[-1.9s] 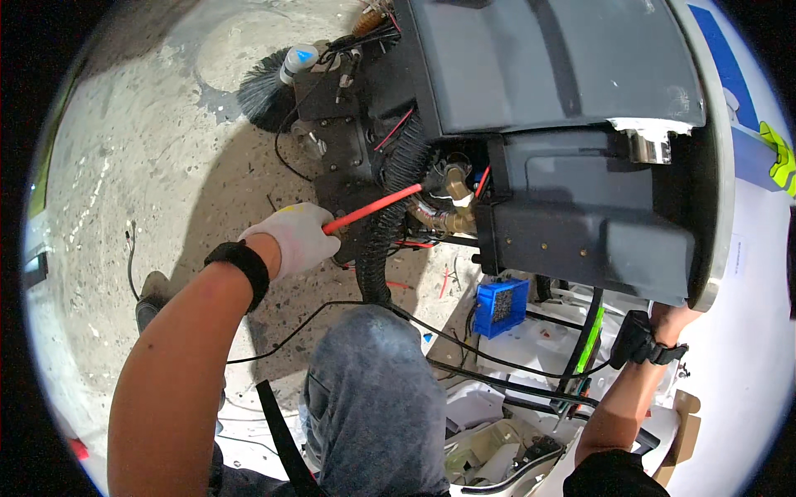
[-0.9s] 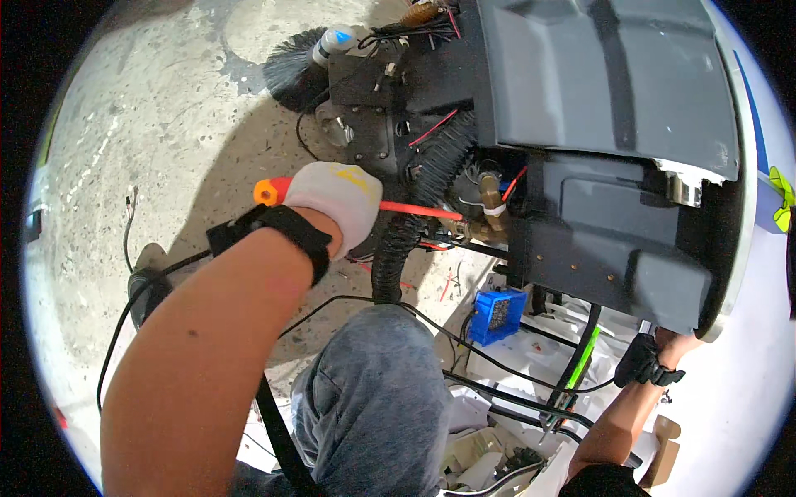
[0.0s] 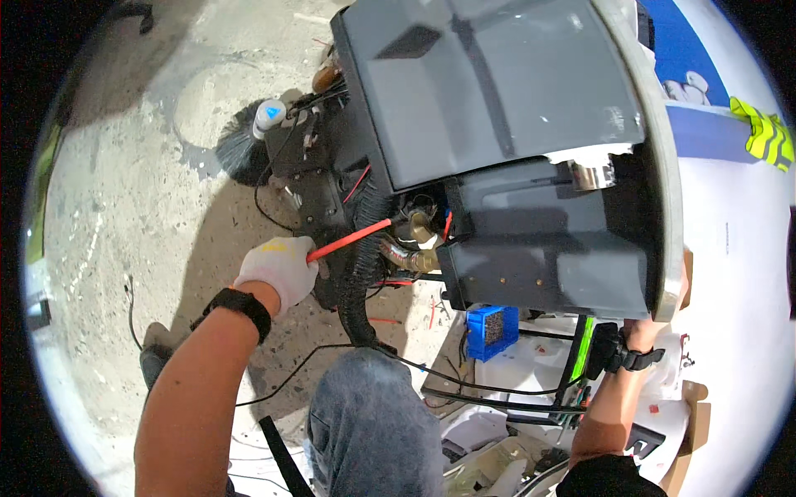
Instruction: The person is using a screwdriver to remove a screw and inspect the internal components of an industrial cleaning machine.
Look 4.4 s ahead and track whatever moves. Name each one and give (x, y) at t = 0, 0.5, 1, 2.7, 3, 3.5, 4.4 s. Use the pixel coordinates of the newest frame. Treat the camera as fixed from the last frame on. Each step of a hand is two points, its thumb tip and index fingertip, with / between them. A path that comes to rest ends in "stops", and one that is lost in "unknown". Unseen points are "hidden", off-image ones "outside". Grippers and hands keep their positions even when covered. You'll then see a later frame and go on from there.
red and orange screwdriver: (318, 253) (332, 260) (387, 290) (431, 371) (440, 365) (447, 362) (461, 367)
left hand: (313, 261)/(302, 257) (344, 270)/(328, 272) (412, 281)/(412, 290) (419, 215)/(418, 221) (416, 224)/(413, 227) (424, 238)/(418, 236) (418, 237)/(417, 230)
right hand: (677, 264)/(665, 232) (690, 299)/(695, 263) (417, 396)/(415, 358) (446, 430)/(445, 416) (453, 424)/(452, 412) (459, 422)/(458, 408) (468, 426)/(467, 413)

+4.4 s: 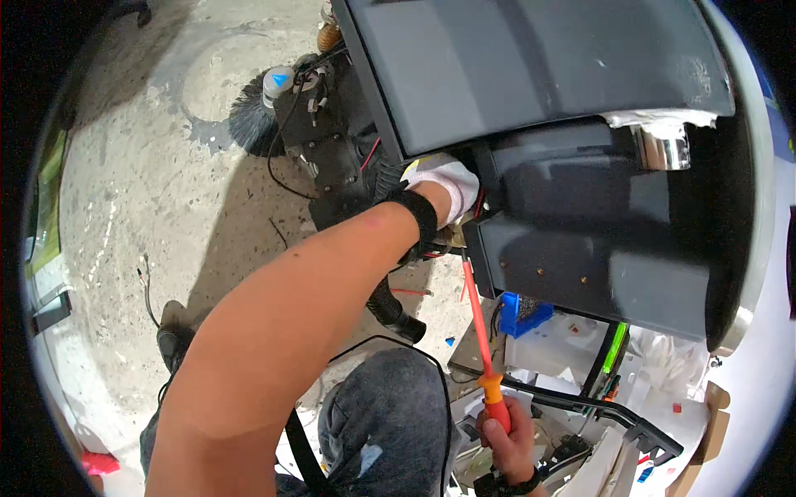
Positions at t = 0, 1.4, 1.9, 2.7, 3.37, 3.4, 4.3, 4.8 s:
red and orange screwdriver: (485, 354) (482, 349) (496, 351) (495, 342) (480, 341) (482, 341) (473, 343) (478, 333)
left hand: (445, 207)/(444, 198) (438, 243)/(450, 221) (441, 243)/(438, 234) (449, 249)/(434, 228) (416, 199)/(421, 194) (417, 195)/(420, 194) (413, 184)/(419, 202) (430, 184)/(417, 200)
right hand: (485, 421)/(486, 404) (497, 397)/(486, 393) (507, 401)/(496, 393) (506, 393)/(498, 387) (501, 386)/(484, 384) (499, 387)/(483, 385) (489, 392)/(477, 389) (494, 383)/(482, 381)

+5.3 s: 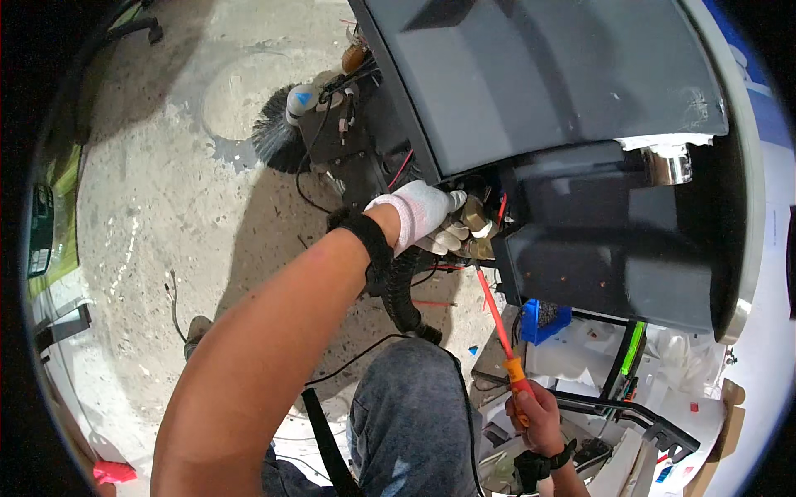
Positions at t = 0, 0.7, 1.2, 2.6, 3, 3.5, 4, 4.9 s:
red and orange screwdriver: (507, 347) (497, 361) (493, 352) (496, 346) (494, 343) (500, 348) (511, 351) (502, 348)
left hand: (449, 210)/(454, 211) (466, 196)/(462, 225) (468, 186)/(469, 191) (457, 190)/(450, 199) (443, 191)/(448, 206) (459, 207)/(462, 223) (441, 241)/(459, 234) (430, 255)/(454, 238)
right hand: (522, 392)/(511, 390) (507, 413)/(504, 400) (501, 408)/(502, 395) (505, 399)/(497, 392) (502, 396)/(495, 388) (511, 395)/(499, 391) (527, 398)/(506, 396) (517, 393)/(504, 391)

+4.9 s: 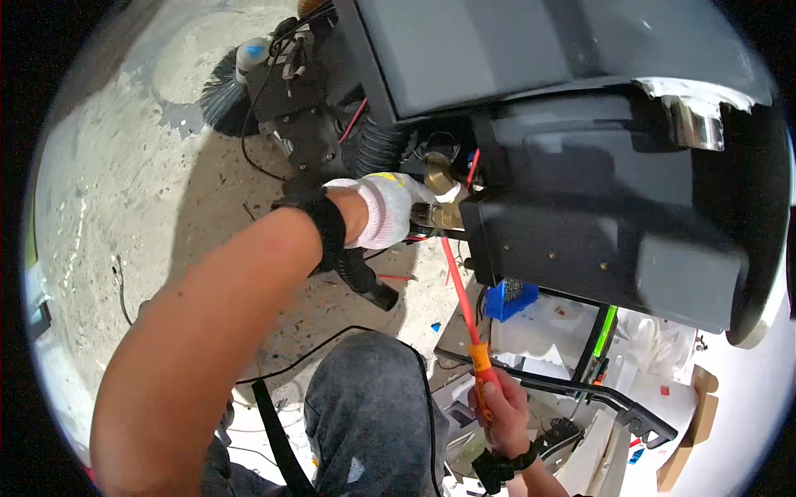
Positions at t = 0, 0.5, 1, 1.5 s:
red and orange screwdriver: (473, 331) (492, 314) (472, 321) (477, 319)
left hand: (393, 224)/(421, 206) (392, 232)/(418, 210) (439, 134)/(438, 142) (432, 173)/(424, 173)
right hand: (490, 382)/(475, 378) (500, 372)/(518, 348) (481, 374)/(495, 352) (485, 370)/(501, 349)

